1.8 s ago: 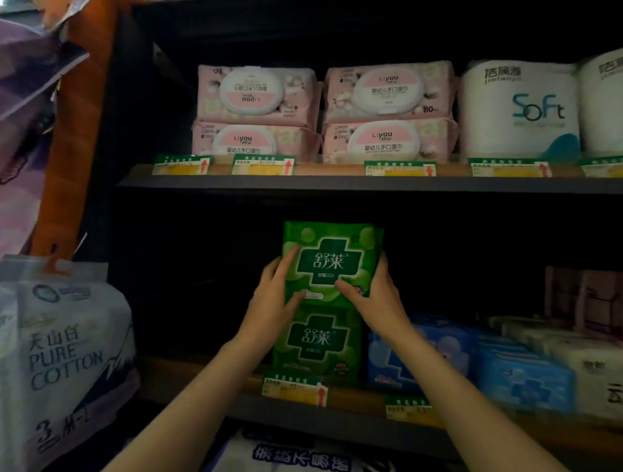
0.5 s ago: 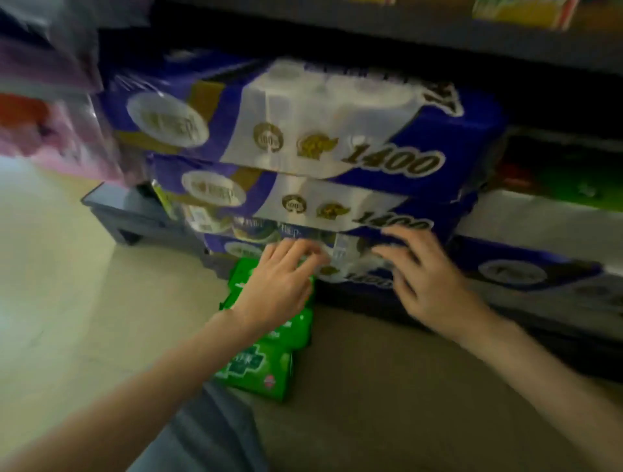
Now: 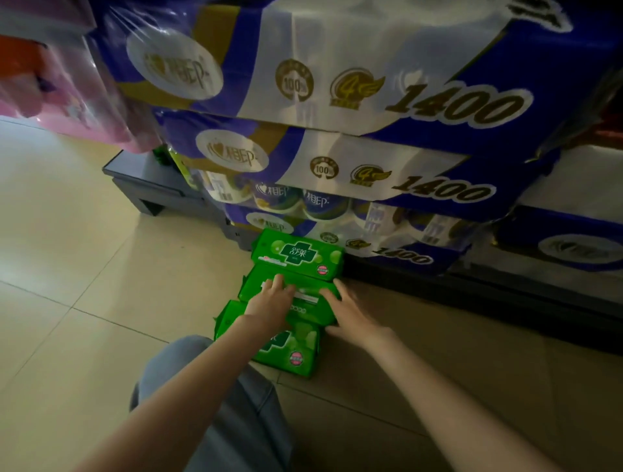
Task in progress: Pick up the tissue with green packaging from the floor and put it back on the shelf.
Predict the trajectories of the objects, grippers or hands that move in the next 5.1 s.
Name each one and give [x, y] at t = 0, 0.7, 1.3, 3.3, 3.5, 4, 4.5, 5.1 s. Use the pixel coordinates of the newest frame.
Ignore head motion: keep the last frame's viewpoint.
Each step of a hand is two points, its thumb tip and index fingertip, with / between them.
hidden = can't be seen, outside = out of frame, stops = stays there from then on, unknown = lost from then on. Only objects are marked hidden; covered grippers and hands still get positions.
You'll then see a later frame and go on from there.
green tissue pack with bubble print: [294, 295] [381, 283] [375, 242] hidden hidden outside hidden hidden
green tissue pack with bubble print: [274, 343] [274, 343] [274, 343] outside hidden hidden hidden outside
left hand: [289, 327]/[294, 284] [328, 305]/[338, 244] [308, 220]/[331, 187] unknown
right hand: [325, 327]/[320, 288] [398, 282]/[392, 251] [446, 312]/[402, 186] unknown

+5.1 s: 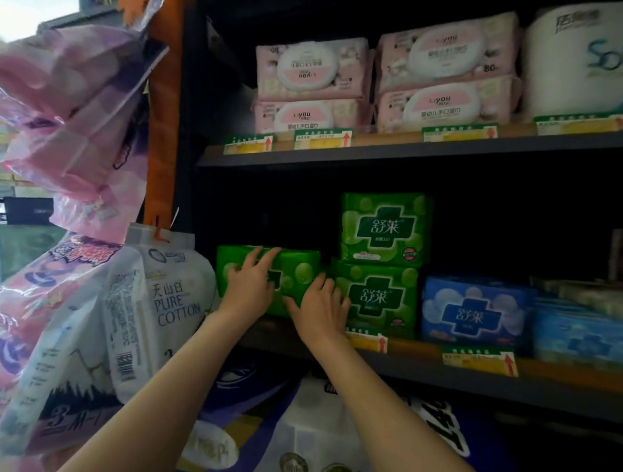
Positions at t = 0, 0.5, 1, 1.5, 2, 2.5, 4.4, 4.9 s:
green tissue pack with bubble print: [269, 278] [282, 290] [278, 288] [289, 284] [293, 284] [296, 295] stops
left hand: [270, 278]/[278, 241] [271, 297]/[282, 254] [270, 292]/[270, 256] [276, 291]/[284, 256] [262, 288]/[270, 259] [265, 452]/[278, 416] outside outside/[357, 374]
right hand: [286, 292]/[324, 267] [316, 323]/[324, 273] [302, 291]/[298, 253] [311, 281]/[315, 255] [314, 301]/[297, 276] [341, 440]/[328, 391] outside unknown

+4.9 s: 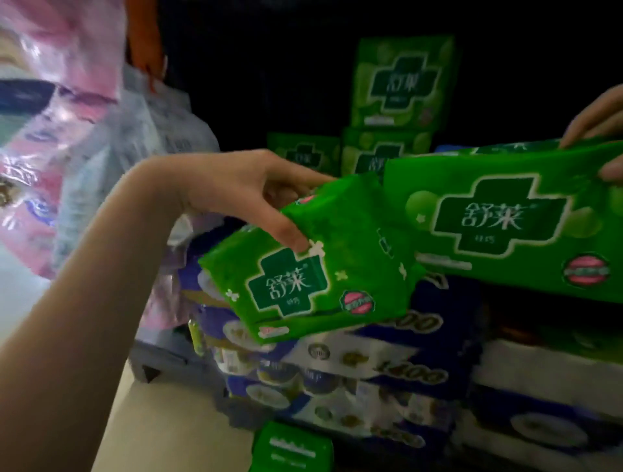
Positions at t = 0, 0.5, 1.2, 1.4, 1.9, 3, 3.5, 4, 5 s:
green tissue pack with flower print: [311, 268] [288, 98] [297, 157] [291, 159] [291, 149] stops
green tissue pack with bubble print: [476, 308] outside [352, 51] [303, 66] [278, 90] hidden hidden hidden hidden
green tissue pack with cross logo: [292, 450] [292, 450] [292, 450] [292, 450] [292, 450] [292, 450] [292, 450] [298, 444] outside
left hand: [303, 259]/[359, 197] [315, 111]/[332, 46] [303, 165]/[307, 129] [305, 162]/[309, 141] [274, 143]/[265, 102] [299, 340]/[313, 323] outside/[290, 465] outside/[289, 459] outside/[309, 447]

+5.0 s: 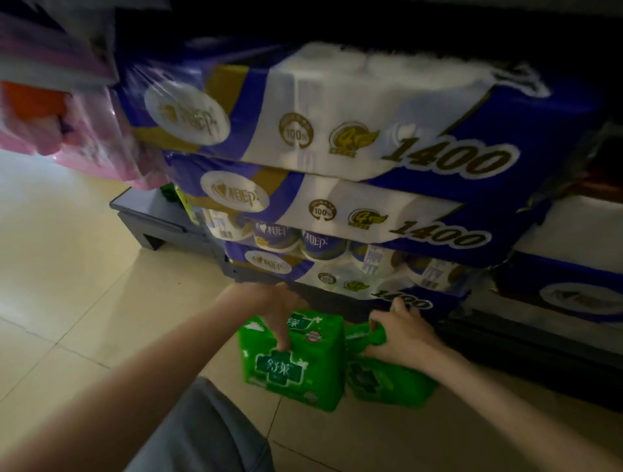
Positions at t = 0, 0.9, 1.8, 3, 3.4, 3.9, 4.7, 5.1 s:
green tissue pack with flower print: [290, 358] hidden outside outside outside outside outside outside
green tissue pack with cross logo: [385, 370] hidden outside hidden hidden hidden hidden hidden

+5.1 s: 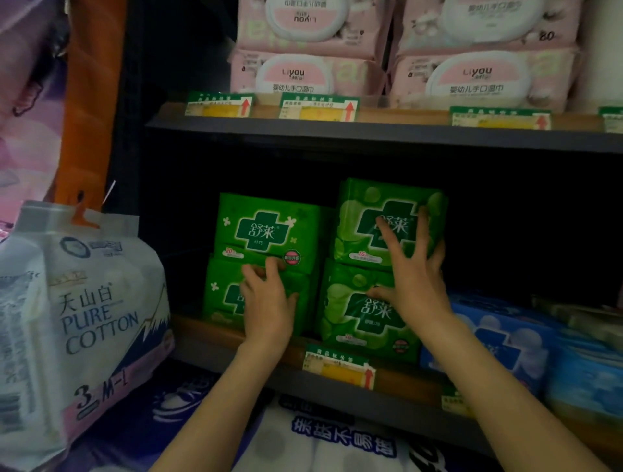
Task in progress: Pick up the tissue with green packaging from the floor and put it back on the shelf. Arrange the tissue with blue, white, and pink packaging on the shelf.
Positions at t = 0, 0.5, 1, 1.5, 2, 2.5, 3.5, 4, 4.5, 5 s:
tall green tissue pack with bubble print: [389, 226] [391, 229] [382, 229] [385, 230] [385, 230] [380, 231] stops
green tissue pack with flower print: [248, 298] [253, 297] [253, 297] [257, 297] [263, 298] [257, 300] stops
dark blue tissue pack: [496, 346] [496, 346] [496, 346] [496, 346] [496, 346] [496, 346] [496, 346] [496, 346] [484, 343] [524, 350]
left hand: [290, 291]/[278, 263] [321, 279]/[314, 238] [286, 272]/[251, 224] [249, 288]/[222, 237] [252, 283]/[226, 227] [306, 279]/[281, 224] [301, 306]/[301, 246] [340, 305]/[352, 242] [381, 324]/[392, 255] [487, 344]/[499, 295]
right hand: [369, 288]/[381, 213] [380, 298]/[384, 218] [382, 272]/[391, 217] [274, 286]/[259, 217] [290, 289]/[282, 223] [392, 287]/[429, 217] [359, 329]/[326, 249] [465, 277]/[470, 239] [502, 340]/[485, 296] [538, 351]/[504, 302]

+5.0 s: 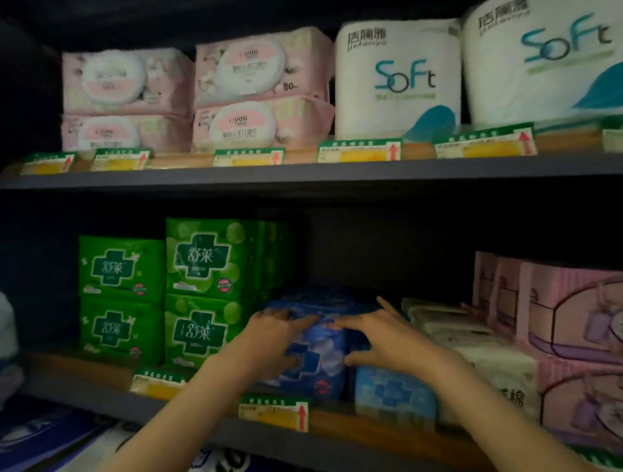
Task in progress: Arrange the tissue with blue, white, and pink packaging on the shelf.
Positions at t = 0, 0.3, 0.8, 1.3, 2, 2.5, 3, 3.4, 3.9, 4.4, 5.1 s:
dark blue tissue pack: [307, 355] [316, 359] [308, 355] [299, 349] [299, 348] [291, 346] [300, 344] [297, 344] [290, 331] stops
small light blue tissue pack: [394, 394] [394, 394] [394, 394] [394, 394] [394, 394] [394, 394] [394, 394] [396, 389] [386, 387] [390, 383] [398, 381]
left hand: [304, 353]/[322, 306] [307, 354]/[332, 309] [285, 337]/[282, 302] [288, 334]/[296, 298] [287, 366]/[289, 299] [251, 334]/[250, 316] [329, 345]/[334, 326] [337, 351]/[340, 337] [378, 379]/[367, 357] [394, 388]/[375, 343] [397, 400]/[390, 327]
right hand: [337, 354]/[320, 311] [340, 354]/[318, 315] [338, 349]/[310, 313] [337, 318]/[322, 309] [311, 353]/[319, 294] [328, 335]/[313, 305] [399, 356]/[387, 327] [409, 390]/[388, 338] [394, 382]/[377, 332] [392, 331]/[383, 318] [395, 352]/[385, 332]

